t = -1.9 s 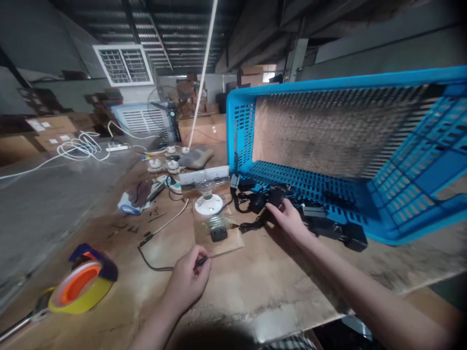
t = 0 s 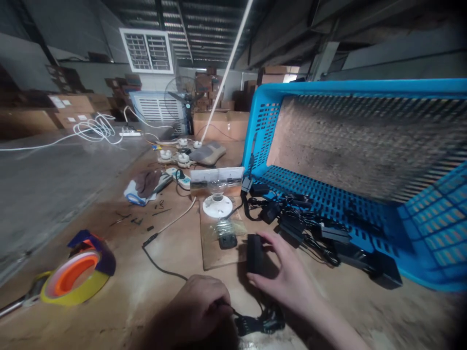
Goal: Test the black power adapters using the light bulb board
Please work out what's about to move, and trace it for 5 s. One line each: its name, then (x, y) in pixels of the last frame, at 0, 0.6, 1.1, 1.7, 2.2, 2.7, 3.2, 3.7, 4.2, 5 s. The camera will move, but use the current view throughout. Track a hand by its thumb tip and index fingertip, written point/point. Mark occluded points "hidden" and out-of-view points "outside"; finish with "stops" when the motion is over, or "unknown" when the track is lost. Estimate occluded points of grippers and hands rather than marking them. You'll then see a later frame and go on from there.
black power adapter: (255, 255) (229, 252) (312, 293) stops
black power adapter: (291, 230) (291, 230) (291, 230) (260, 239) (291, 252) (289, 259) (288, 258) (257, 249) (250, 242) (231, 244)
black test cable with connector: (223, 305) (218, 306) (219, 304) (213, 303) (210, 302) (196, 271) (209, 289) (217, 301) (216, 302) (213, 290)
left hand: (231, 306)/(228, 310) (234, 302)/(217, 314) (228, 297)/(215, 312) (227, 308)/(222, 314) (220, 327)/(233, 330) (213, 264)/(208, 276) (225, 286)/(220, 294) (234, 302)/(225, 314) (230, 298)/(223, 307) (225, 291)/(222, 298)
right hand: (254, 269)/(256, 235) (237, 266)/(226, 233) (311, 251)/(311, 248) (280, 241)/(270, 230) (278, 288)/(253, 277) (232, 272)/(224, 269) (239, 299)/(241, 291) (252, 248)/(253, 233) (255, 236)/(244, 236) (236, 233)/(239, 224)

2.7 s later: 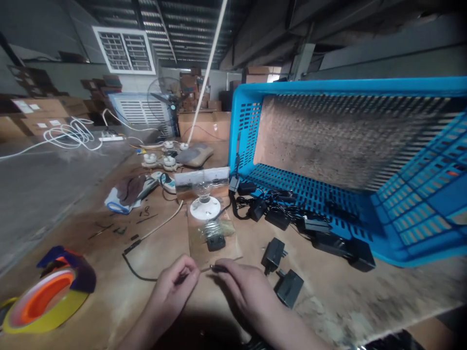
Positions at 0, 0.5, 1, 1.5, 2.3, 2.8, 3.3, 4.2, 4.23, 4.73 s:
black power adapter: (274, 254) (274, 253) (244, 247) (235, 242) (217, 245) (243, 241) (296, 256) stops
black power adapter: (277, 219) (277, 219) (277, 219) (277, 219) (277, 219) (277, 219) (277, 219) (250, 244) (251, 244) (253, 249)
black test cable with connector: (182, 277) (198, 293) (206, 305) (205, 306) (202, 294) (202, 306) (203, 302) (191, 283) (191, 285) (206, 302)
left hand: (200, 268)/(195, 281) (214, 288)/(210, 298) (222, 304)/(215, 317) (219, 300)/(212, 311) (214, 294)/(211, 302) (217, 299)/(207, 311) (214, 300)/(213, 309) (206, 275)/(201, 290) (207, 278)/(202, 293) (214, 310)/(214, 306)
right hand: (220, 273)/(212, 272) (228, 300)/(230, 292) (240, 247)/(241, 232) (240, 235)/(231, 236) (222, 234)/(226, 225) (244, 236)/(242, 226) (285, 193)/(284, 193) (239, 296)/(225, 301) (240, 296)/(225, 301) (268, 242)/(241, 236)

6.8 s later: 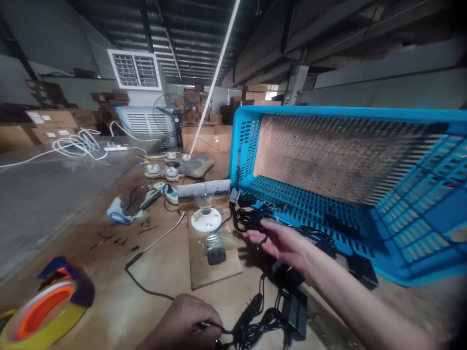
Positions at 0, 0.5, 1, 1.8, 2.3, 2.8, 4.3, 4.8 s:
black power adapter: (283, 234) (249, 253) (251, 252) (252, 250) (229, 261) (221, 256) (269, 247) (269, 247)
black power adapter: (324, 248) (324, 248) (324, 248) (324, 248) (324, 248) (324, 248) (307, 237) (247, 249)
black test cable with connector: (204, 325) (190, 295) (191, 297) (201, 314) (195, 301) (191, 281) (195, 301) (187, 292)
left hand: (216, 328)/(219, 339) (205, 282)/(201, 297) (204, 283)/(199, 301) (212, 301)/(202, 327) (200, 282)/(193, 315) (199, 277)/(197, 291) (214, 297)/(213, 302) (205, 287)/(203, 297)

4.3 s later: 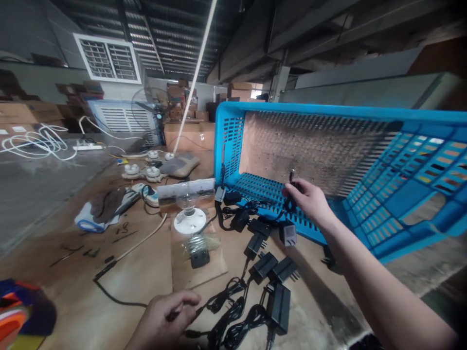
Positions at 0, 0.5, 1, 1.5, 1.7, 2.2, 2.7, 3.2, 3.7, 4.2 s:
black power adapter: (288, 234) (231, 250) (232, 250) (201, 267) (201, 270) (245, 245) (263, 249) (263, 249) (263, 249) hidden
black power adapter: (259, 227) (259, 227) (259, 227) (259, 227) (259, 227) (259, 227) (259, 227) (248, 254) (234, 248) (236, 245)
black test cable with connector: (177, 312) (167, 304) (176, 316) (176, 321) (177, 320) (177, 318) (186, 321) (168, 303) (177, 320) (182, 317)
left hand: (197, 305)/(197, 310) (187, 296)/(185, 307) (194, 311)/(194, 322) (195, 320)/(193, 330) (195, 319)/(192, 328) (195, 311)/(190, 330) (202, 321)/(205, 329) (190, 294)/(181, 309) (197, 319)/(190, 326) (197, 322)/(198, 327)
right hand: (286, 185)/(282, 189) (199, 308)/(199, 305) (238, 269)/(227, 234) (205, 290)/(193, 246) (205, 292)/(195, 248) (238, 259)/(236, 225) (285, 215)/(290, 226) (231, 237)/(232, 241) outside (231, 253)/(233, 222)

